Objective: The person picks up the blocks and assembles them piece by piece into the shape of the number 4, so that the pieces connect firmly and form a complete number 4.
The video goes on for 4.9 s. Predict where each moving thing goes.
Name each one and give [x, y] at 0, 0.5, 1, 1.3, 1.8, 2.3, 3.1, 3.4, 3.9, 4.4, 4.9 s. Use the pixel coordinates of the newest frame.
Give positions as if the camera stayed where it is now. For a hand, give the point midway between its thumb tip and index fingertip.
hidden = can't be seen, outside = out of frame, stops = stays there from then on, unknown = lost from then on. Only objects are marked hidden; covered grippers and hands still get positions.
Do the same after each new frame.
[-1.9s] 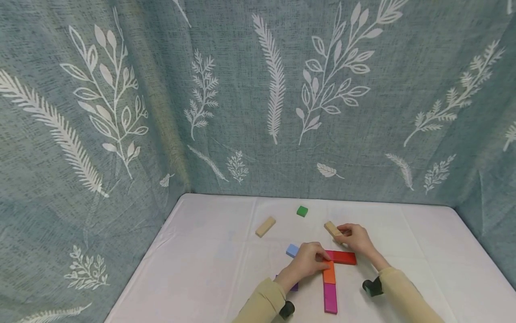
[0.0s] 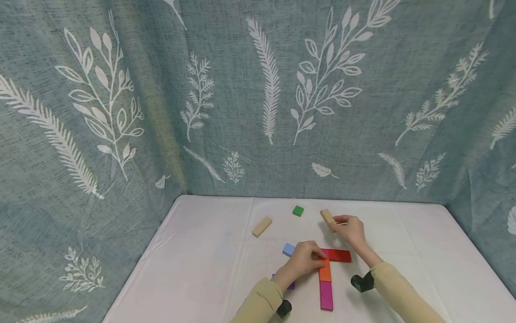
natural wooden rectangular block: [329, 220] [324, 218] [322, 224] [322, 230] [320, 234] stops
right hand: [320, 220] [315, 217] [313, 224] [313, 229] [311, 234] [310, 236] [311, 236] [310, 237] [311, 237] [311, 225] [316, 228]

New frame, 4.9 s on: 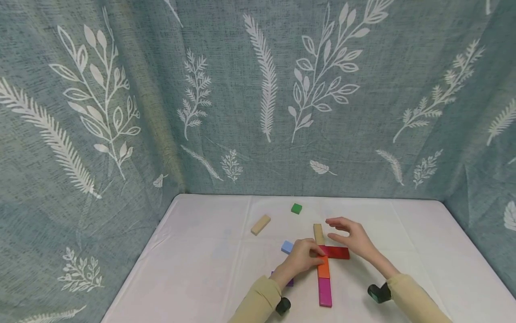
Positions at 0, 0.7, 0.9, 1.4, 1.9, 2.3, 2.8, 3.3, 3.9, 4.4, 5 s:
left hand: [313, 255] [312, 255] [312, 255] [312, 255] [312, 255] [313, 255] [312, 254] [308, 251] [294, 243] [281, 252] [269, 257]
right hand: [314, 226] [312, 242] stops

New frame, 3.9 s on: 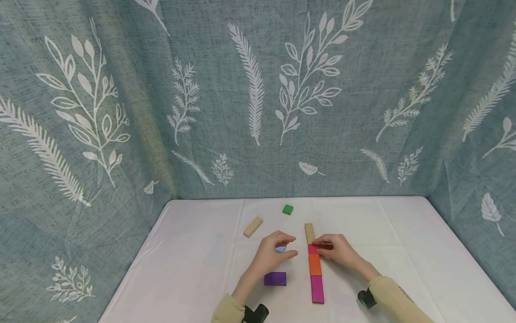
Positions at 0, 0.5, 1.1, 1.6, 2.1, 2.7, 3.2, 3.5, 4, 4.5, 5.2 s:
purple rectangular block: [275, 279] [275, 279] [275, 279] [275, 279] [275, 279] [276, 278] [277, 278] [277, 278] [277, 277] [277, 273] [279, 257]
left hand: [286, 243] [273, 252] [261, 258] [259, 269] [260, 272] [262, 274] [262, 274] [262, 274] [263, 274] [262, 271] [265, 255]

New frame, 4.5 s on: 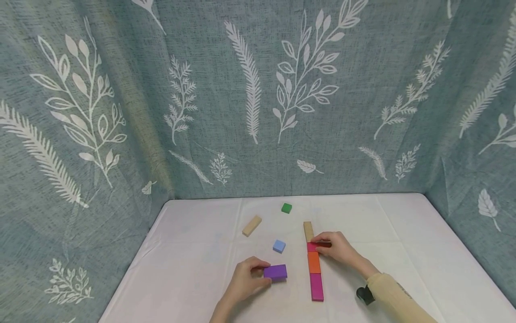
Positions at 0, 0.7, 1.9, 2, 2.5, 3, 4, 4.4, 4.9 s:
purple rectangular block: [275, 272] [278, 255] [289, 235] [291, 235] [295, 237] [297, 238] [298, 244] stops
left hand: [261, 269] [263, 254] [274, 234] [275, 234] [280, 236] [282, 237] [283, 242] stops

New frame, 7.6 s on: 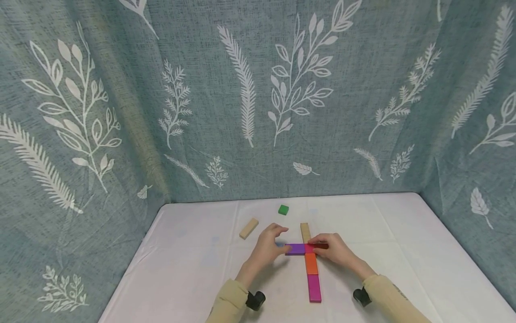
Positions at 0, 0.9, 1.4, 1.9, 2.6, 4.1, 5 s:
light blue square block: hidden [276, 248] [276, 248] [276, 248] [276, 248] [275, 245] [279, 228]
left hand: [278, 235] [268, 222] [263, 229] [263, 242] [267, 245] [265, 243] [270, 225]

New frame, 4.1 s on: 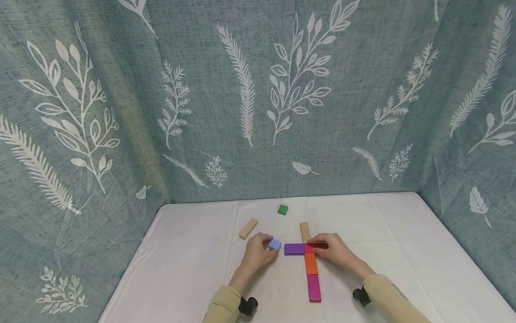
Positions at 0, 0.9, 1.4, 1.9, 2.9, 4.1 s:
light blue square block: [275, 244] [279, 227] [279, 234] [277, 243] stops
left hand: [265, 243] [269, 225] [269, 232] [266, 241] [268, 244] [268, 239]

